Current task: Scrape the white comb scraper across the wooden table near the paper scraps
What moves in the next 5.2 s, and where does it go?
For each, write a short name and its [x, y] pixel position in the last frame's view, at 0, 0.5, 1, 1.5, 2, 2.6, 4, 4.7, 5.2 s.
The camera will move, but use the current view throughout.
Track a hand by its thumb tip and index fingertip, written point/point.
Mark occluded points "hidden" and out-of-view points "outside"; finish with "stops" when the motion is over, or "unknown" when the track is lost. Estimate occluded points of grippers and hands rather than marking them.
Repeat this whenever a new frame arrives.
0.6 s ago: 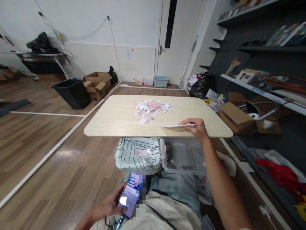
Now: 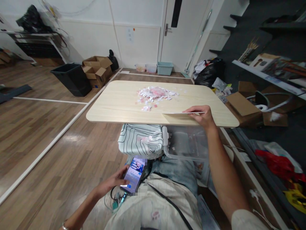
white comb scraper: [184, 113] [184, 115] [184, 114] [183, 114] [183, 112] [182, 111] [184, 114] [176, 124] [173, 133]
left hand: [130, 180]/[136, 169] [141, 172]/[137, 166] [135, 174]/[136, 170] [124, 187]/[131, 174] [131, 175]/[130, 174] [136, 177]/[134, 172] [127, 100]/[126, 96] stops
right hand: [188, 114]/[185, 113] [187, 116]/[185, 115] [187, 115]/[185, 114] [188, 115]/[185, 114] [186, 113]/[184, 114] [186, 113]/[184, 113] [187, 116]/[186, 118] [179, 126]/[178, 126] [176, 133]/[176, 134]

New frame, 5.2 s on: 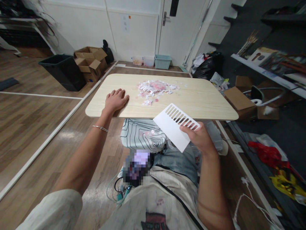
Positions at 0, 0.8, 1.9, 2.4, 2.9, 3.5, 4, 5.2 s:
white comb scraper: [176, 127] [199, 103] [189, 105] [188, 105] [188, 105] [188, 105] [187, 106] [189, 100]
right hand: [179, 127]/[179, 128] [219, 99]/[211, 107] [193, 104]/[195, 109] [190, 106]/[192, 110] [190, 107]/[192, 111] [190, 107]/[192, 111] [190, 107]/[191, 110] [194, 103]/[188, 105]

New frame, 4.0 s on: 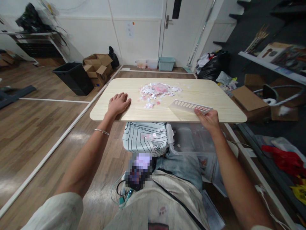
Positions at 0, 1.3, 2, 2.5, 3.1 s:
white comb scraper: [190, 107] [191, 102] [187, 109] [185, 109] [183, 109]
right hand: [192, 109]/[194, 112] [196, 105]/[190, 106] [191, 111]/[188, 112] unknown

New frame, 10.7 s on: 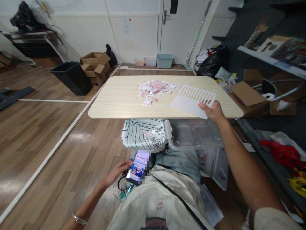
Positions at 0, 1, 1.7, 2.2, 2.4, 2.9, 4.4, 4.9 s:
left hand: [133, 163]/[135, 168] [130, 177]/[134, 168] [137, 174]/[139, 166] [137, 172]/[140, 165] [130, 160]/[131, 161] [118, 104]/[117, 105] [132, 168]/[133, 167] [137, 168]/[137, 166]

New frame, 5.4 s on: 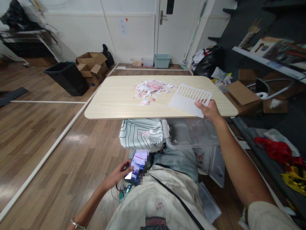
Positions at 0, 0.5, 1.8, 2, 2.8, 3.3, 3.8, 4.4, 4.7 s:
left hand: [134, 166]/[134, 167] [134, 168]/[134, 168] [132, 160]/[132, 170] [133, 161]/[133, 169] [131, 167]/[132, 169] [130, 177]/[133, 168] [128, 172]/[133, 168] [128, 173]/[132, 166] [131, 168]/[132, 167]

